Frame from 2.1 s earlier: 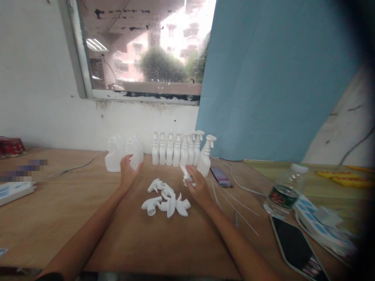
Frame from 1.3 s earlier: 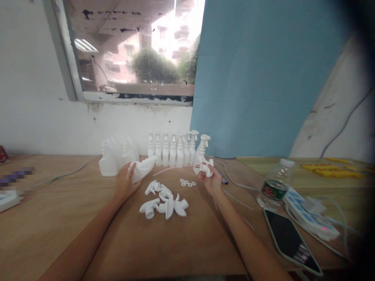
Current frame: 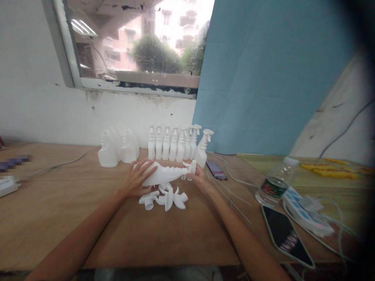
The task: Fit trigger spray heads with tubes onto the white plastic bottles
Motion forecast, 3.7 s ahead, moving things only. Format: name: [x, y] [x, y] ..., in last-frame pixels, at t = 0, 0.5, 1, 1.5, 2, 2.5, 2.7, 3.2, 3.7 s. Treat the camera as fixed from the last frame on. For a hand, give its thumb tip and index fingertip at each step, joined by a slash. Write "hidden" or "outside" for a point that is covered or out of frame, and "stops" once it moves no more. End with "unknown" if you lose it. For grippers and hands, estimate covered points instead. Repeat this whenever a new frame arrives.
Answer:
white trigger spray head with tube: [192, 167] [191, 169] [191, 170] [191, 170] [189, 170] [190, 170] [191, 169] [180, 178] [180, 178]
white plastic bottle: [157, 174] [157, 175] [157, 177] [157, 175] [156, 175] [157, 176] [157, 175] [139, 174] [138, 174]
left hand: [150, 185]/[157, 167] [150, 186]/[158, 168] [151, 187]/[158, 168] [152, 186]/[158, 168] [154, 187]/[156, 167] [154, 187]/[157, 167] [155, 186]/[157, 167] [160, 185]/[169, 170] [160, 185]/[169, 172]
right hand: [186, 174]/[186, 164] [184, 174]/[186, 164] [185, 173]/[186, 166] [183, 175]/[187, 165] [182, 174]/[183, 170] [182, 172]/[187, 181] [183, 172]/[187, 178] [170, 181]/[173, 186] [171, 182]/[174, 186]

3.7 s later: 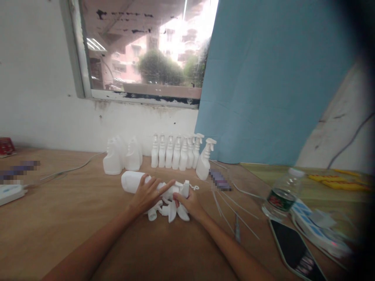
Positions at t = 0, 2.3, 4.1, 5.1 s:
white trigger spray head with tube: [185, 188] [200, 142] stops
white plastic bottle: [142, 183] [195, 167] stops
white trigger spray head: [183, 214] [183, 214] [176, 205] [174, 205]
left hand: [164, 194]/[173, 181] [173, 181]/[170, 180] [175, 210]/[175, 202] [173, 208]/[176, 198]

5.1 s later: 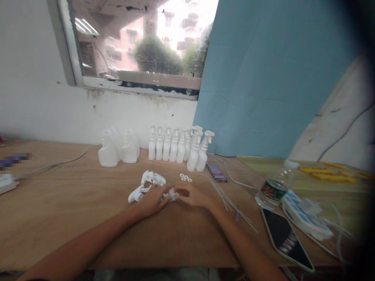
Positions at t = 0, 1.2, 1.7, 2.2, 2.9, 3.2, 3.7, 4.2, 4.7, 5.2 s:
thin translucent dip tube: hidden hidden hidden [207, 160] [192, 169] [184, 173] [184, 171] [184, 171] [183, 172] [179, 168]
right hand: [176, 197]/[175, 194] [205, 178]/[204, 180] [214, 175]/[212, 177] [200, 164]/[202, 161] [184, 185]/[185, 187] [176, 180]/[179, 185] [171, 185]/[174, 190] stops

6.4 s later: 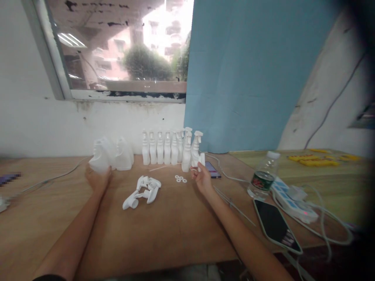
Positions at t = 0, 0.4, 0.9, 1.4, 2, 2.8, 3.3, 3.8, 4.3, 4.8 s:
white plastic bottle: [118, 167] [129, 168] [130, 169] [146, 177] [147, 178] stops
white trigger spray head: [199, 161] [202, 161] [200, 162] [182, 170] [182, 174] stops
right hand: [198, 163]/[197, 165] [203, 163]/[201, 164] [201, 163]/[198, 165] [179, 174]/[179, 170] [176, 179]/[179, 172] [176, 179]/[179, 170] [176, 178]/[179, 168] [175, 180]/[179, 180] [178, 174]/[179, 178] [176, 182]/[178, 175]

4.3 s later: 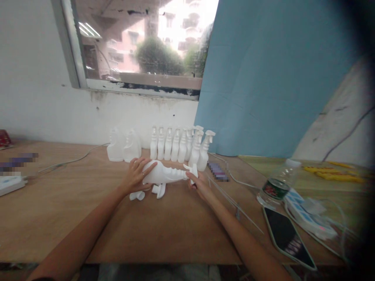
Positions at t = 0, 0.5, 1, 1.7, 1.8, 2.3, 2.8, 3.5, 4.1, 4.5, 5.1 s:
white plastic bottle: [157, 173] [157, 174] [159, 172] [141, 175] [141, 174] [172, 160] [183, 155] [187, 157] stops
white trigger spray head: [193, 172] [193, 173] [193, 171] [179, 184] [179, 184] [202, 153] [190, 134] stops
white trigger spray head: [137, 195] [137, 195] [137, 195] [137, 195] [137, 195] [137, 195] [137, 195] [137, 195] [139, 195] [171, 231] [184, 199]
left hand: [151, 181]/[156, 163] [149, 184]/[156, 163] [156, 181]/[159, 160] [160, 184]/[171, 175] [160, 183]/[172, 175] [164, 165]/[168, 153] [184, 161]/[179, 152] [191, 160]/[183, 155] [139, 204]/[145, 189] [170, 223]/[177, 224] [184, 214]/[187, 196]
right hand: [187, 172]/[188, 176] [184, 180]/[186, 173] [184, 173]/[186, 174] [171, 187]/[172, 181] [170, 187]/[172, 181] [197, 164]/[204, 151] [191, 185]/[191, 184] [191, 187]/[191, 186] [193, 186]/[189, 187] [192, 185]/[186, 182] [187, 184]/[185, 186]

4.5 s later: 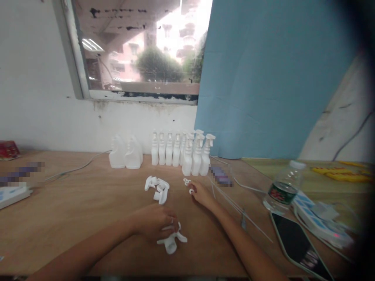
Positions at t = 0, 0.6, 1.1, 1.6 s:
white trigger spray head: [172, 240] [184, 206] [177, 193] [176, 195]
small white ring gasket: [191, 191] [188, 190] [183, 186] hidden
left hand: [172, 232]/[179, 233] [186, 221]/[188, 203] [175, 196]/[177, 192] [172, 194]/[176, 190]
right hand: [194, 191]/[188, 188] [189, 190]/[187, 192] [185, 185]/[180, 184] [179, 195]/[174, 189]

